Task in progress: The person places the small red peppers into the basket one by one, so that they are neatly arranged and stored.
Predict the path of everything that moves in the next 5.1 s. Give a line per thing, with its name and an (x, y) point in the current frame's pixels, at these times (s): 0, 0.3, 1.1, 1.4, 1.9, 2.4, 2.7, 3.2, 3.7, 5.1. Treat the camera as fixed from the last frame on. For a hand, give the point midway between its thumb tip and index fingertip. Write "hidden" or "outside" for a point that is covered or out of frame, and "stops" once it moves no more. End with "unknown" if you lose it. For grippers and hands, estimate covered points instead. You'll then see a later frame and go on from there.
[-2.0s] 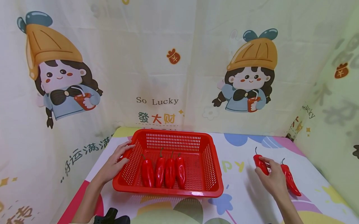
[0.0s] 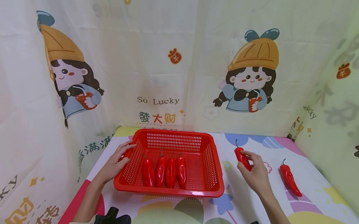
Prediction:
small red pepper: (243, 159) (239, 157) (231, 155) (226, 154) (213, 156) (204, 159) (200, 161) (195, 164) (192, 168) (189, 173)
right hand: (242, 159) (239, 159) (229, 156) (223, 155) (210, 157) (200, 160) (197, 162) (192, 163) (190, 165) (186, 171)

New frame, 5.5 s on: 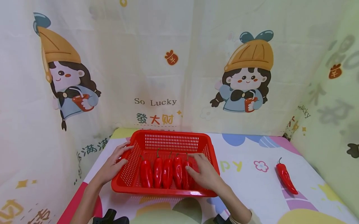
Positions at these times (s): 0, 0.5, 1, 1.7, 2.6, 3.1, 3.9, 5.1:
right hand: (186, 165) (191, 164) (198, 164) (209, 164) (224, 165) (233, 165) (247, 166) (273, 162)

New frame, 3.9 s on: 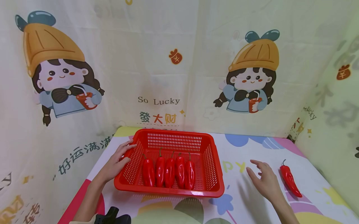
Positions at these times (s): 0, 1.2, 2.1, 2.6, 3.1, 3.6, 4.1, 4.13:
right hand: (251, 168) (277, 164) (290, 170) (292, 173) (291, 175) stops

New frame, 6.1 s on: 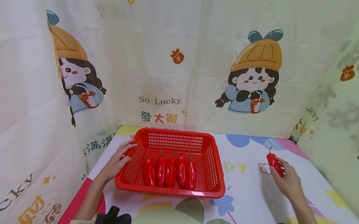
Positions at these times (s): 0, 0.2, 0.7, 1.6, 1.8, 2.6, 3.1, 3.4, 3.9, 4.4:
small red pepper: (275, 166) (273, 164) (266, 162) (254, 161) (252, 161) (243, 161) (235, 161) (231, 161) (224, 162) (214, 164)
right hand: (276, 164) (273, 163) (266, 162) (254, 161) (252, 161) (242, 160) (233, 161) (229, 161) (220, 163) (211, 165)

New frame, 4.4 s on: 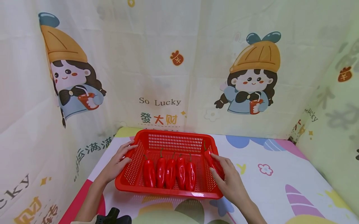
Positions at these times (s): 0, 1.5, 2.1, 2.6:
small red pepper: (214, 165) (201, 176) stops

